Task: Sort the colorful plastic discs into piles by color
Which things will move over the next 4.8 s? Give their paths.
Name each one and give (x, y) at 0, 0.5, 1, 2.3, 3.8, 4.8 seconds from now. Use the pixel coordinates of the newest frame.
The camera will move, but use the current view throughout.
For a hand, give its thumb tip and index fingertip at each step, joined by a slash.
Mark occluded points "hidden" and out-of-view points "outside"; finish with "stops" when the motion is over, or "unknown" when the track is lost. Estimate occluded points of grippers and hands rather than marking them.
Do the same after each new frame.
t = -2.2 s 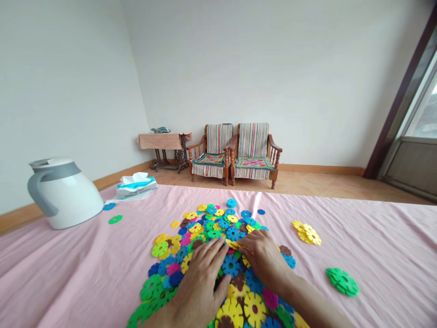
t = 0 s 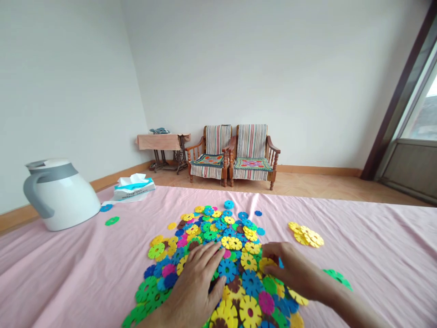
yellow plastic disc: (266, 265) (298, 227) (293, 221) stops
yellow plastic disc: (249, 261) (249, 261) (251, 266) (303, 231) hidden hidden
yellow plastic disc: (253, 248) (253, 248) (253, 248) (251, 248) (315, 228) (315, 228)
yellow plastic disc: (251, 234) (251, 234) (251, 234) (251, 234) (250, 230) (263, 235)
right hand: (272, 263)/(271, 268) (293, 230)/(287, 230) (252, 270)/(244, 280) (255, 246)/(253, 257) (247, 231)/(249, 230) (263, 237)/(270, 242)

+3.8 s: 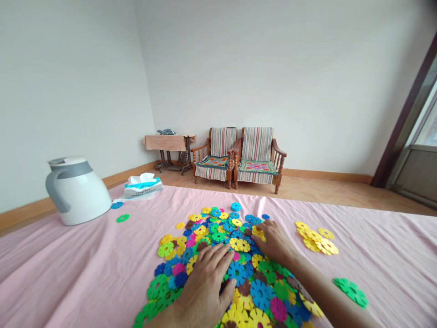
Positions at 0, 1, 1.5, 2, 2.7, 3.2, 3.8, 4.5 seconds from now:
yellow plastic disc: (259, 233) (273, 238) (303, 225) (316, 232) hidden hidden hidden hidden
yellow plastic disc: hidden hidden (264, 247) (264, 247) (277, 249) (303, 227) (315, 228) hidden
yellow plastic disc: hidden hidden hidden hidden hidden (265, 250) (265, 250) (312, 227)
right hand: (254, 234)/(256, 233) (271, 240)/(278, 246) (304, 224)/(302, 228) unknown

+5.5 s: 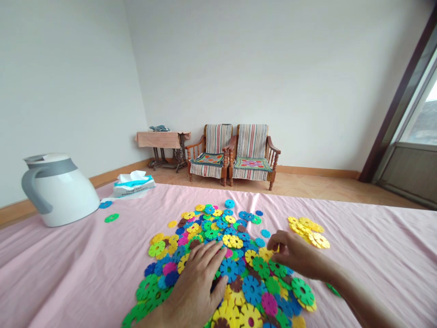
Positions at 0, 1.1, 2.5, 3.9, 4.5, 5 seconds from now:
yellow plastic disc: (266, 254) (310, 224) hidden hidden hidden hidden
yellow plastic disc: (236, 242) (236, 242) (236, 242) (236, 242) (237, 242) (273, 228)
right hand: (278, 258)/(273, 257) (319, 224)/(315, 220) (316, 224)/(312, 220) (309, 223)/(305, 218) (239, 247)/(231, 240) (273, 224)/(269, 224)

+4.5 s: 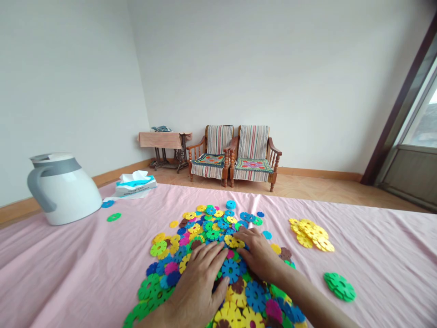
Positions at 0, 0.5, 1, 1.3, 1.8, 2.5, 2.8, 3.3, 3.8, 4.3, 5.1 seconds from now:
yellow plastic disc: (238, 242) (275, 229) (304, 225) (308, 226) hidden hidden hidden hidden hidden hidden hidden
yellow plastic disc: (230, 241) (230, 241) (230, 241) (230, 241) (233, 245) (279, 221) (294, 222) (304, 225) hidden hidden hidden
green plastic disc: (288, 270) (288, 270) (288, 270) (288, 270) (288, 270) (288, 270) (288, 270) (288, 270) (285, 258) (341, 284) (362, 290)
left hand: (224, 278)/(232, 252) (224, 278)/(232, 252) (224, 279)/(233, 252) (224, 278)/(232, 250) (225, 277)/(232, 253) (224, 278)/(233, 254) (224, 277)/(232, 253) (231, 283)/(237, 258) (227, 282)/(239, 264) (226, 280)/(239, 260) (226, 281)/(240, 259)
right hand: (241, 248)/(233, 241) (275, 225)/(271, 225) (307, 222)/(301, 218) (250, 241)/(242, 233) (237, 247)/(230, 247) (282, 219)/(277, 220) (299, 221)/(293, 220) (311, 301)/(280, 256) (289, 256)/(282, 256) (332, 274)/(326, 272) (266, 264)/(256, 253)

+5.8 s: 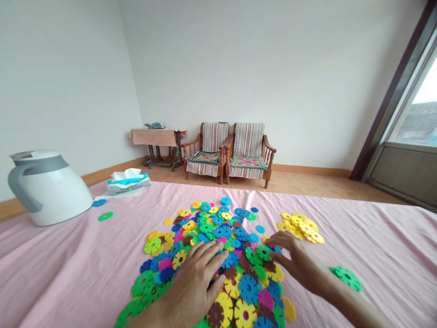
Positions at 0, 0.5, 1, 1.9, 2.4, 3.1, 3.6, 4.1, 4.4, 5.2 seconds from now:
green plastic disc: (264, 253) (276, 239) (292, 246) (324, 259) stops
green plastic disc: hidden (252, 256) (252, 256) (256, 262) (276, 251) (309, 269) stops
green plastic disc: hidden hidden hidden hidden hidden hidden (269, 289) (318, 287) (319, 287) (322, 287)
left hand: (220, 275)/(233, 254) (220, 275)/(233, 254) (220, 275)/(233, 254) (219, 275)/(233, 254) outside/(254, 300) (229, 290)/(237, 261) outside/(254, 301) (241, 323)/(251, 296) (234, 304)/(245, 280) (229, 291)/(238, 270)
right hand: (269, 249)/(266, 251) (279, 236)/(273, 242) (288, 239)/(285, 246) (257, 269)/(248, 258) (276, 245)/(274, 250) (278, 323)/(255, 280) (268, 274)/(257, 266) (303, 267)/(294, 269) (281, 272)/(272, 272) (272, 298)/(253, 265)

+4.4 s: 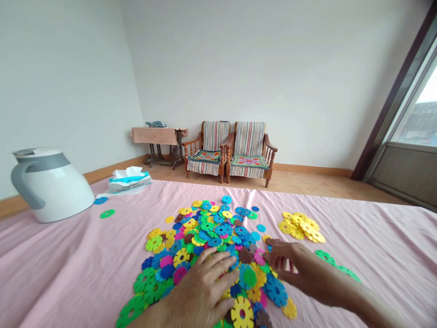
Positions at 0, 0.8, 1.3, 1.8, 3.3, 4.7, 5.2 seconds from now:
yellow plastic disc: hidden (262, 280) (263, 249) (298, 228) (301, 224) hidden hidden
heap of mixed colorful discs: (215, 260) (215, 260) (215, 260) (215, 260) (215, 260) (209, 263) (209, 268)
left hand: (235, 301)/(246, 278) (230, 289)/(239, 268) (224, 275)/(234, 264) (223, 275)/(233, 264) (218, 262)/(228, 258) (216, 211)/(215, 216) (208, 207)/(207, 220)
right hand: (282, 271)/(273, 270) (273, 296)/(254, 263) (267, 254)/(271, 261) (298, 229)/(296, 228) (262, 247)/(256, 248) (208, 228)/(215, 220) (233, 208)/(234, 207)

